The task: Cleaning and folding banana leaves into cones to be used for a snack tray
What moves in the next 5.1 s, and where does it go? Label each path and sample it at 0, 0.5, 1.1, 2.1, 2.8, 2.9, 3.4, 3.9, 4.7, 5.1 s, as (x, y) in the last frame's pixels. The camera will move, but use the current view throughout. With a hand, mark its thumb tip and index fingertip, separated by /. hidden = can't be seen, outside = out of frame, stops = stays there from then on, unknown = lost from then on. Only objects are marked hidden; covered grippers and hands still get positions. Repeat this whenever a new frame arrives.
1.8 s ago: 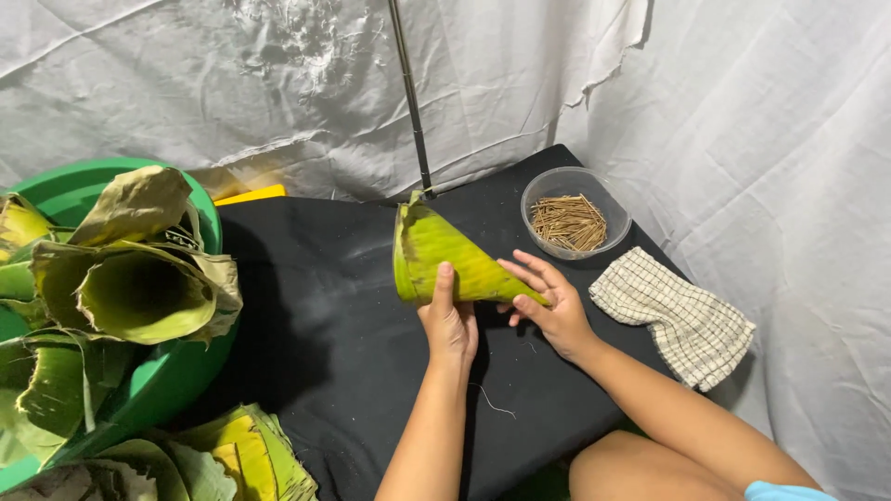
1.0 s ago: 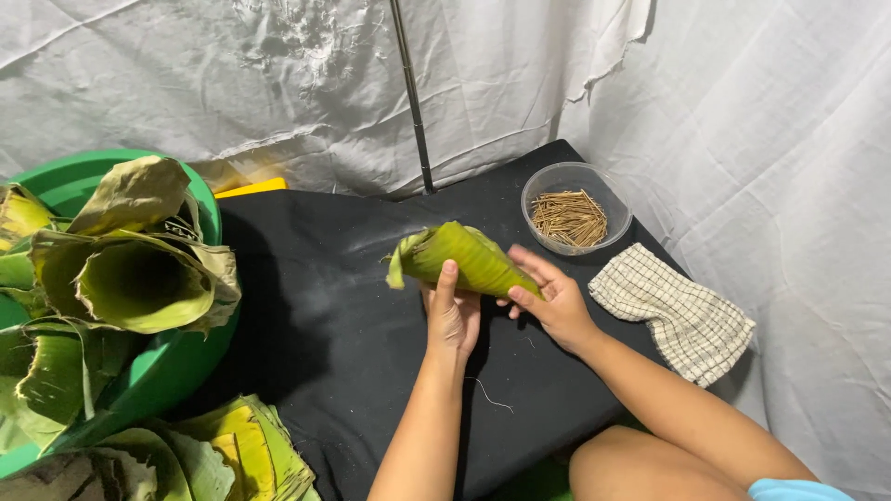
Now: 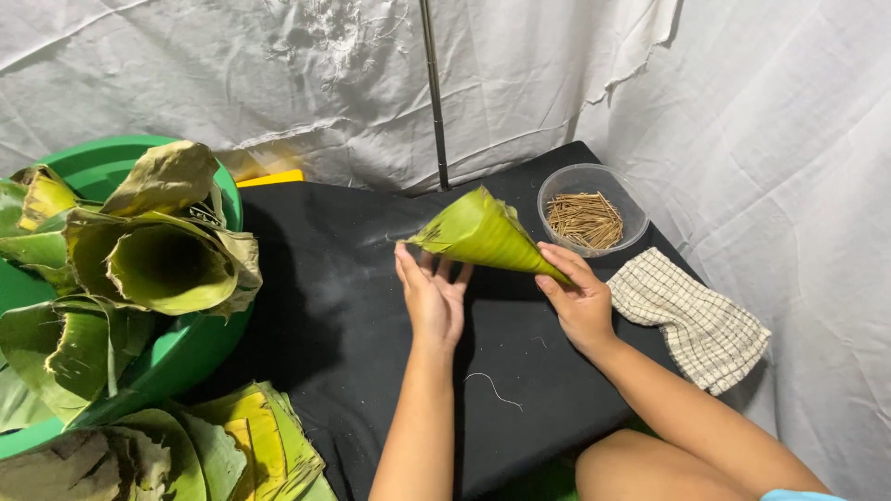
yellow-green banana leaf cone: (487, 237) (459, 249) (485, 247) (481, 271) (477, 258) (472, 258) (470, 255) (456, 250) (484, 233) (535, 200)
left hand: (397, 251)/(400, 238) (487, 248)/(402, 256) (496, 281)/(464, 249) (489, 282)/(470, 270) (484, 283)/(471, 270) (471, 272)/(459, 261) (422, 250)/(419, 238) (462, 248)/(420, 258) (460, 254)/(455, 228) (495, 290)/(483, 254)
right hand: (534, 277)/(541, 248) (512, 312)/(499, 304) (542, 277)/(546, 261) (536, 285)/(545, 251) (542, 278)/(539, 259) (533, 281)/(534, 260) (529, 288)/(534, 260) (514, 310)/(501, 310) (525, 281)/(553, 224) (553, 211)/(590, 175)

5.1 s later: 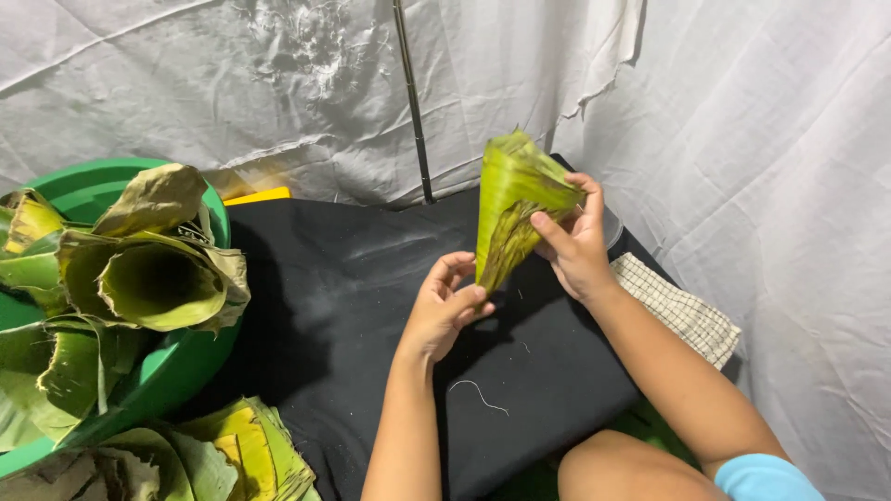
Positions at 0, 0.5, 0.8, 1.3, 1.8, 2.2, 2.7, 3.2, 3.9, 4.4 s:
yellow-green banana leaf cone: (518, 205) (516, 220) (500, 226) (470, 237) (467, 257) (444, 262) (451, 270) (463, 277) (467, 279) (450, 265)
left hand: (482, 291)/(469, 257) (437, 266)/(429, 260) (425, 260)/(420, 248) (425, 256)/(415, 243) (445, 256)/(424, 236) (453, 263)/(425, 246) (442, 257)/(425, 244) (447, 259)/(426, 245) (431, 260)/(411, 256) (422, 254)/(409, 249)
right hand: (534, 214)/(568, 179) (536, 219)/(539, 222) (514, 252)/(516, 240) (502, 258)/(507, 245) (496, 266)/(493, 261) (474, 280)/(473, 277) (466, 305)/(470, 295) (475, 287)/(477, 282) (469, 313)/(472, 290) (462, 305)/(465, 305)

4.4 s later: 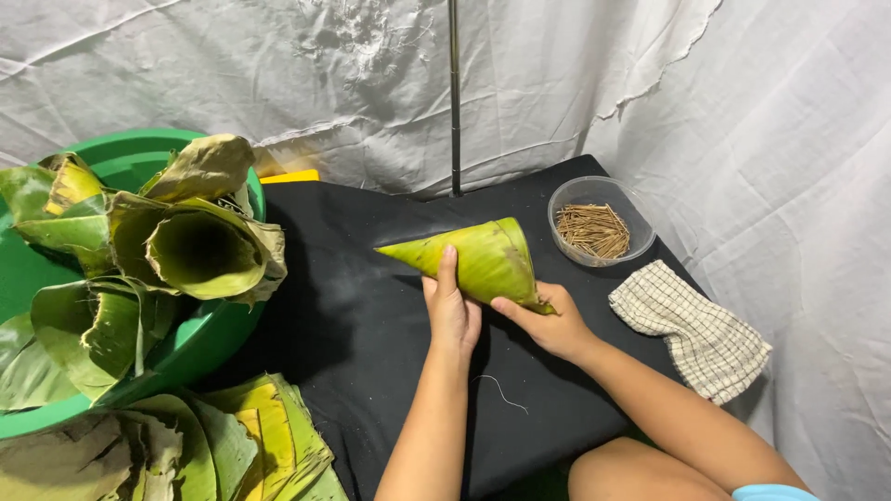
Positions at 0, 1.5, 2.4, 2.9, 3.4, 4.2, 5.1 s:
yellow-green banana leaf cone: (476, 260) outside (250, 174) stops
green plastic basin: (131, 278) (131, 278) (106, 289) (117, 286) (113, 296) (125, 262) (129, 294)
left hand: (453, 248)/(437, 242) outside (12, 361)/(26, 362) (204, 322)/(206, 334) outside/(13, 407) (83, 376)/(62, 352) (254, 461)/(220, 414)
right hand: (491, 302)/(494, 302) (10, 388)/outside (233, 300)/(251, 282) (294, 181)/(291, 182) (301, 275)/(303, 268) (314, 205)/(330, 172) (325, 287)/(327, 285)

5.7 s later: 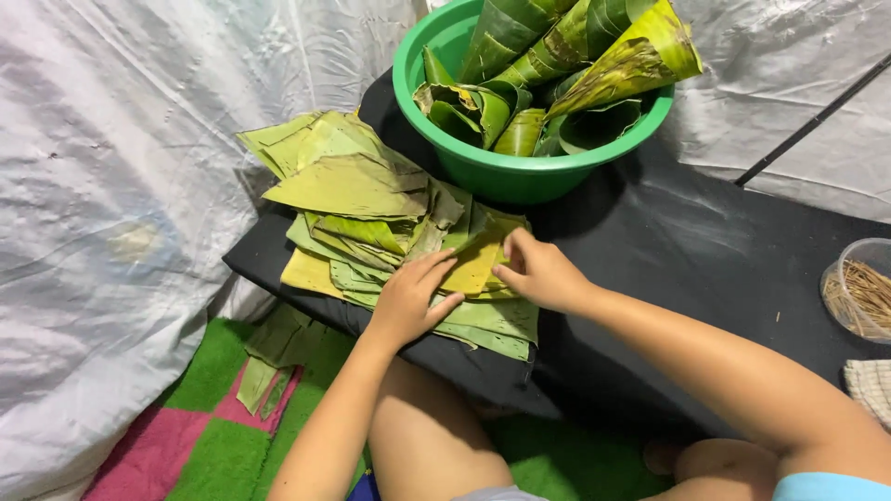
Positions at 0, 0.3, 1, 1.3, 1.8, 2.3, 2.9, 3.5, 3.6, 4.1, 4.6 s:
flat green banana leaf piece: (473, 237) (464, 243) (487, 242) (534, 247) (730, 336) (747, 373) (717, 365) (725, 359) (725, 359) (742, 358) (722, 355)
white checkered cloth: (871, 390) (871, 390) (871, 390) (871, 390) (871, 390) outside (766, 366) (781, 362) (806, 378) (731, 370) (802, 390)
left hand: (462, 295)/(456, 260) (446, 282)/(451, 265) (481, 277)/(481, 272) (471, 282)/(480, 275) (626, 339)/(648, 337) (634, 363)/(636, 355) (627, 367)/(641, 353) (626, 365)/(642, 347) (626, 367)/(642, 347) (620, 370)/(644, 357) (621, 371)/(642, 357)
right hand: (500, 269)/(510, 259) (479, 248)/(472, 215) (512, 279)/(508, 275) (611, 283)/(604, 280) (845, 378)/(833, 390) (888, 457)/(890, 435) (742, 365)/(708, 334) (734, 345)/(726, 333) (762, 353)/(754, 340) (691, 353)/(687, 326) (762, 374)/(743, 352)

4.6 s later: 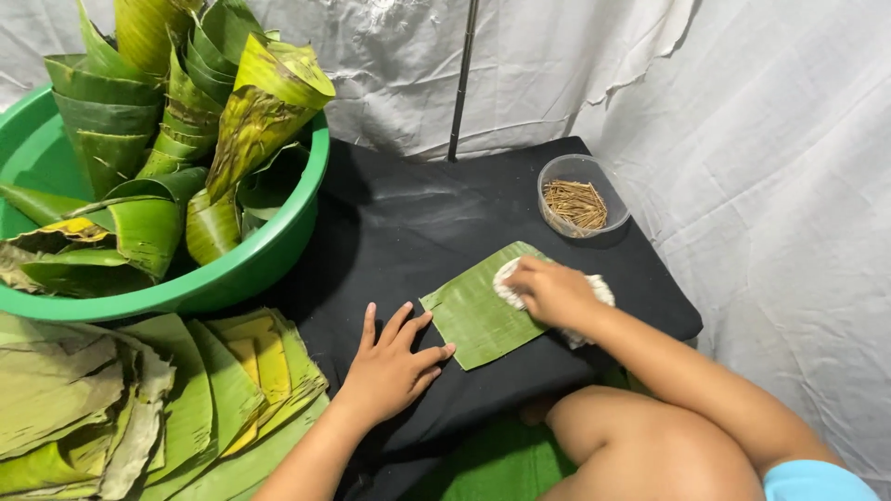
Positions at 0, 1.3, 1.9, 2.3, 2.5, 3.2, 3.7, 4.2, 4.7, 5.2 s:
white checkered cloth: (554, 292) (618, 297) (536, 327) (621, 306) (630, 293) (589, 301) (528, 296) (533, 280) (508, 275) (440, 294)
left hand: (438, 372)/(447, 346) (444, 383)/(455, 363) (447, 384)/(454, 362) (448, 385)/(456, 362) (447, 386)/(454, 362) (447, 384)/(456, 360) (448, 382)/(456, 361) (562, 306)/(537, 273) (516, 289)/(511, 264) (438, 302)/(438, 272)
right hand: (529, 295)/(511, 285) (568, 283)/(563, 281) (498, 347)/(486, 339) (579, 304)/(566, 301) (572, 287)/(567, 287) (551, 304)/(541, 294) (489, 285)/(496, 248) (564, 285)/(550, 279) (553, 275)/(542, 273) (565, 275)/(550, 274)

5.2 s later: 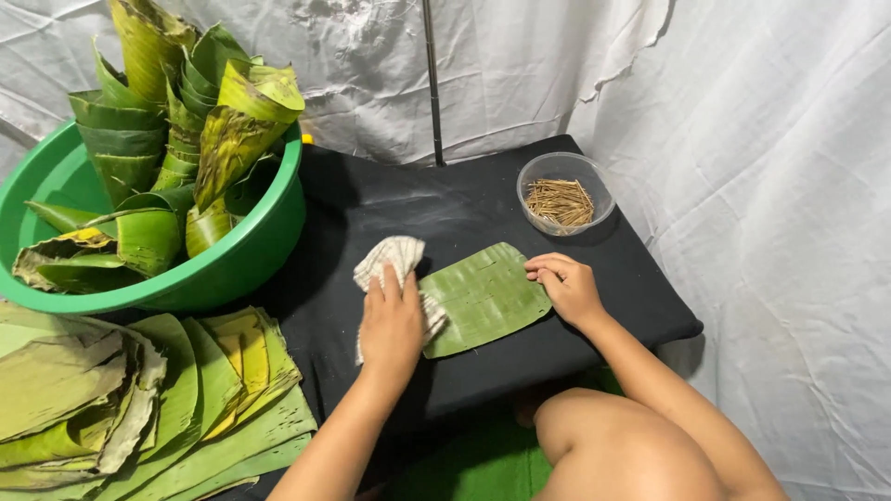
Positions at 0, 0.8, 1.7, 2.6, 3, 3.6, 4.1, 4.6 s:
flat green banana leaf piece: (484, 296) (477, 289) (473, 290) (476, 282) (456, 284) (458, 283) (461, 308) (455, 311)
white checkered cloth: (397, 292) (426, 311) (475, 306) (430, 337) (512, 292) (587, 287) (587, 294) (606, 266)
left hand: (407, 301)/(408, 273) (437, 313)/(439, 293) (485, 307)/(484, 292) (401, 344)/(405, 328) (421, 351)/(407, 321) (382, 311)/(383, 302) (393, 325)/(392, 314) (389, 348)/(382, 333)
right hand: (541, 273)/(525, 273) (533, 274)/(522, 266) (541, 264)/(529, 263) (424, 348)/(404, 295) (525, 300)/(493, 265) (531, 299)/(517, 288) (535, 271)/(540, 229) (608, 262)/(575, 241)

